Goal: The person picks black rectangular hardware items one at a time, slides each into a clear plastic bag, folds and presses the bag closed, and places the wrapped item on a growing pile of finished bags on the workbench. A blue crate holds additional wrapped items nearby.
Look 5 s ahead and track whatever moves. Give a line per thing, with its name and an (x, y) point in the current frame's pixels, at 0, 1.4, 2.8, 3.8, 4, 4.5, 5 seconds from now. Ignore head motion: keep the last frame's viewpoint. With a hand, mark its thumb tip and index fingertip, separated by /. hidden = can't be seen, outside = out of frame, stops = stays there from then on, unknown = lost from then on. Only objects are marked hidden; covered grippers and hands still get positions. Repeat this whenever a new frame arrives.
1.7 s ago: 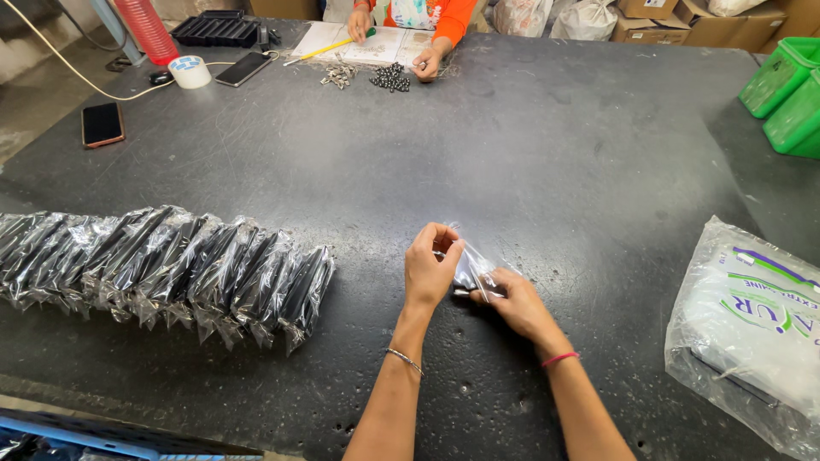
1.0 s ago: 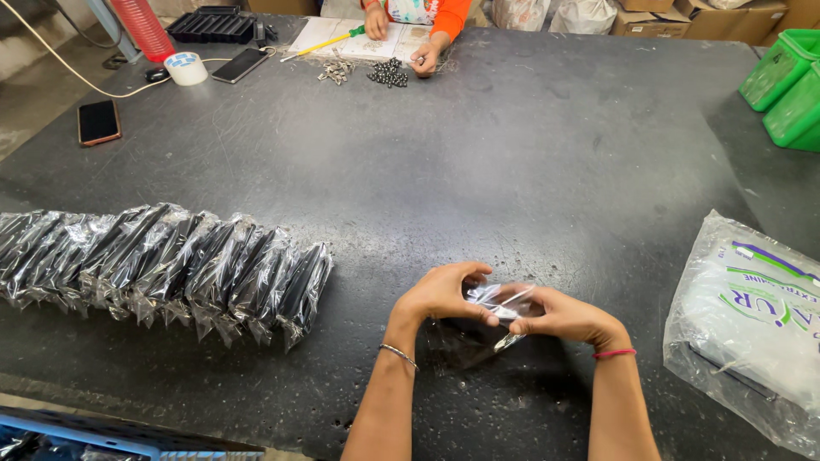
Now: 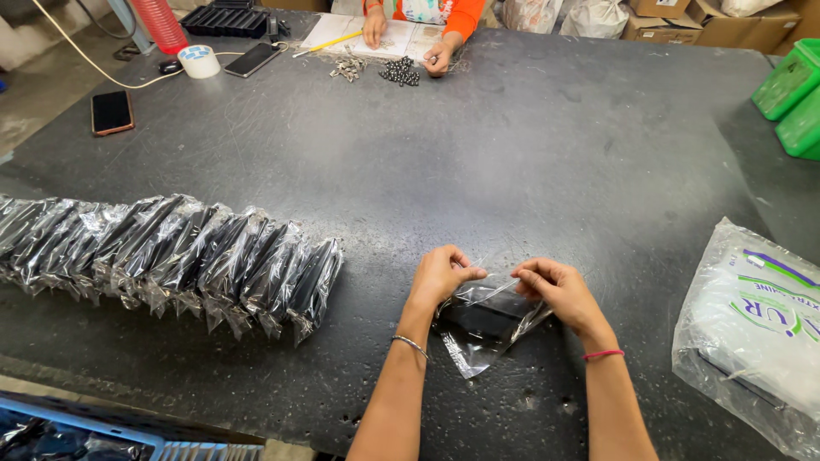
black rectangular item in clear plastic bag: (484, 319) (491, 328) (477, 274) (486, 275) stops
left hand: (485, 275)/(465, 269) (506, 325)/(485, 306) (448, 224)/(442, 228) (465, 239)/(461, 238) (475, 245)/(472, 237) (485, 255)/(478, 228) (493, 252)/(469, 224)
right hand: (522, 272)/(514, 273) (542, 256)/(538, 248) (491, 269)/(487, 267) (501, 263)/(492, 254) stops

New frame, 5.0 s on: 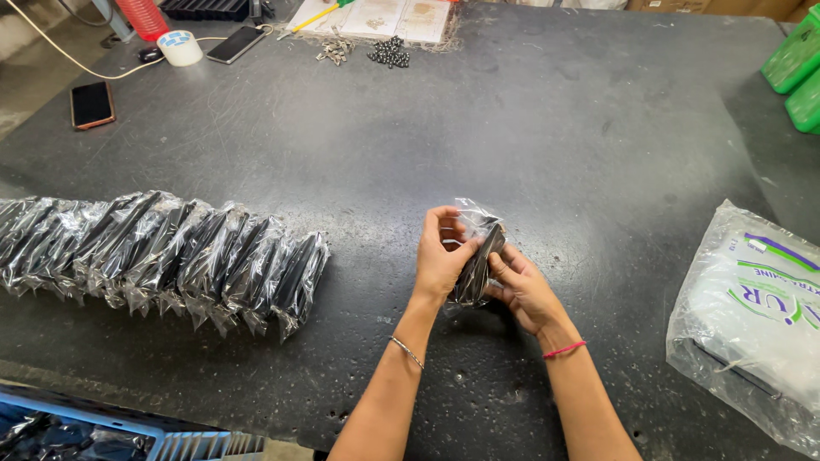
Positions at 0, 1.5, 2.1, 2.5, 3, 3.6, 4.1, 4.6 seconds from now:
black rectangular item in clear plastic bag: (477, 261) (502, 266) (496, 259) (495, 263) (494, 266) (492, 270) (497, 293) (493, 294)
left hand: (483, 241)/(460, 212) (507, 264)/(497, 249) (505, 255)/(491, 246) (502, 258)/(490, 244) (548, 263)/(554, 241) (486, 268)/(505, 246) (505, 273)/(511, 247) (505, 273)/(516, 249)
right hand: (495, 255)/(482, 241) (523, 247)/(526, 240) (548, 237)/(540, 231) (524, 256)/(513, 240) (496, 251)/(490, 246) (511, 254)/(504, 245) (516, 251)/(511, 250) (522, 254)/(513, 253)

